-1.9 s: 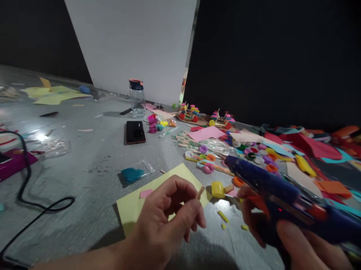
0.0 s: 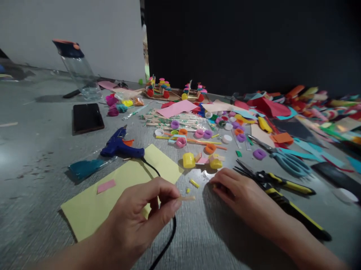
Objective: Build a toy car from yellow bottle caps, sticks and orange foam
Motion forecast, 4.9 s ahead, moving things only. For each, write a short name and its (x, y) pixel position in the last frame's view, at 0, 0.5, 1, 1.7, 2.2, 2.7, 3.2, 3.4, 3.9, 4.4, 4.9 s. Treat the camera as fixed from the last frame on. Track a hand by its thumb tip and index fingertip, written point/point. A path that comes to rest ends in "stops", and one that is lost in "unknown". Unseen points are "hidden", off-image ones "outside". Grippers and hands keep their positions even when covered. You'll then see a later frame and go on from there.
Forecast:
short wooden stick: (185, 199) (195, 201) (196, 203) (197, 205) (196, 205) (196, 206) (195, 206) (196, 207) (197, 207) (197, 204) (197, 202)
short yellow straw piece: (214, 185) (207, 202) (205, 202) (204, 205) (205, 205) (203, 206) (202, 205) (202, 206) (202, 207) (207, 204) (207, 205)
left hand: (176, 201)/(179, 205) (189, 200)/(190, 207) (184, 204)/(190, 210) (186, 207)/(191, 215) (186, 204)/(191, 214) (187, 208)/(193, 216) (186, 204)/(191, 213) (186, 207)/(191, 216) (186, 206)/(192, 215) (190, 209)/(197, 198) (198, 211)/(198, 201)
right hand: (213, 185)/(209, 189) (213, 203)/(212, 207) (211, 202)/(210, 206) (211, 207)/(209, 210) (210, 203)/(210, 207) (208, 205)/(208, 211) (209, 208)/(206, 205) (208, 205)/(207, 208) (208, 206)/(206, 209) (211, 204)/(207, 207) (210, 206)/(209, 210)

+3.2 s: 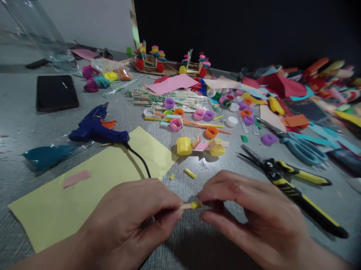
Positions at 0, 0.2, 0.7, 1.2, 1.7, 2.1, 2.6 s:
short wooden stick: (187, 206) (188, 208) (188, 208) (188, 207) (189, 204) (181, 203) (142, 186)
short yellow straw piece: (195, 205) (196, 206) (195, 207) (202, 206) (202, 207) (195, 211) (152, 191)
left hand: (175, 204)/(180, 216) (175, 207)/(181, 219) (174, 205)/(181, 217) (179, 210)/(189, 199) (189, 216)/(189, 203) (182, 204)/(182, 208) (137, 182)/(141, 184)
right hand: (205, 211)/(200, 208) (203, 206)/(202, 212) (203, 208)/(200, 213) (207, 207)/(202, 213) (206, 210)/(204, 216) (204, 204)/(198, 203) (199, 198)/(191, 206)

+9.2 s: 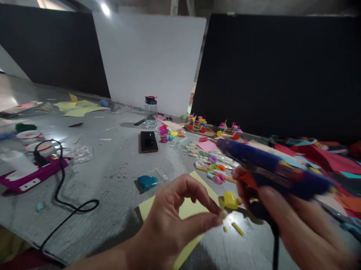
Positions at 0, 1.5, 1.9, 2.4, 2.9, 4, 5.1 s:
blue hot glue gun: (271, 171) (177, 167) stops
short wooden stick: (222, 215) (231, 218) (232, 224) (235, 230) (235, 233) stops
short yellow straw piece: (226, 229) hidden (253, 217) (252, 217) (243, 220) hidden (242, 229)
left hand: (226, 216)/(207, 207) (225, 220)/(223, 212) (233, 225)/(227, 219) (234, 227)/(228, 223) (236, 231)/(228, 225) (230, 232)/(230, 229) (236, 238)/(227, 227)
right hand: (258, 184)/(237, 184) (229, 224)/(233, 234) (248, 224)/(243, 221) (250, 222)/(247, 224) (242, 230)/(243, 230) (240, 239)/(237, 236) (244, 234)/(239, 225)

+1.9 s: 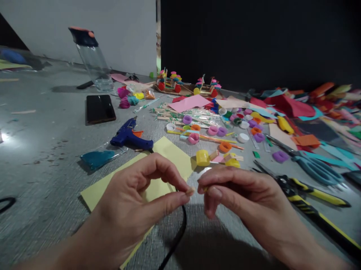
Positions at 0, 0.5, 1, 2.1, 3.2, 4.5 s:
short wooden stick: (190, 192) (194, 197) (195, 199) (192, 202) (193, 201) (279, 245)
short yellow straw piece: (205, 191) (203, 191) (190, 197) hidden (195, 202) hidden
left hand: (192, 193)/(184, 188) (194, 194)/(187, 190) (196, 197)/(187, 193) (191, 199)/(188, 197) (195, 205)/(186, 195) (291, 226)/(258, 187)
right hand: (208, 189)/(202, 187) (210, 186)/(207, 189) (200, 197)/(201, 198) (200, 205)/(194, 206) (204, 199)/(198, 192) unknown

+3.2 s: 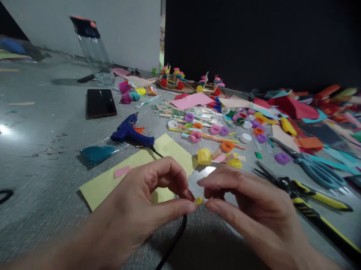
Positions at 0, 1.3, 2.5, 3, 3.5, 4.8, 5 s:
short wooden stick: (195, 200) hidden (278, 248) hidden hidden hidden (229, 225)
short yellow straw piece: (199, 201) (285, 214) (272, 215) hidden hidden hidden (229, 209)

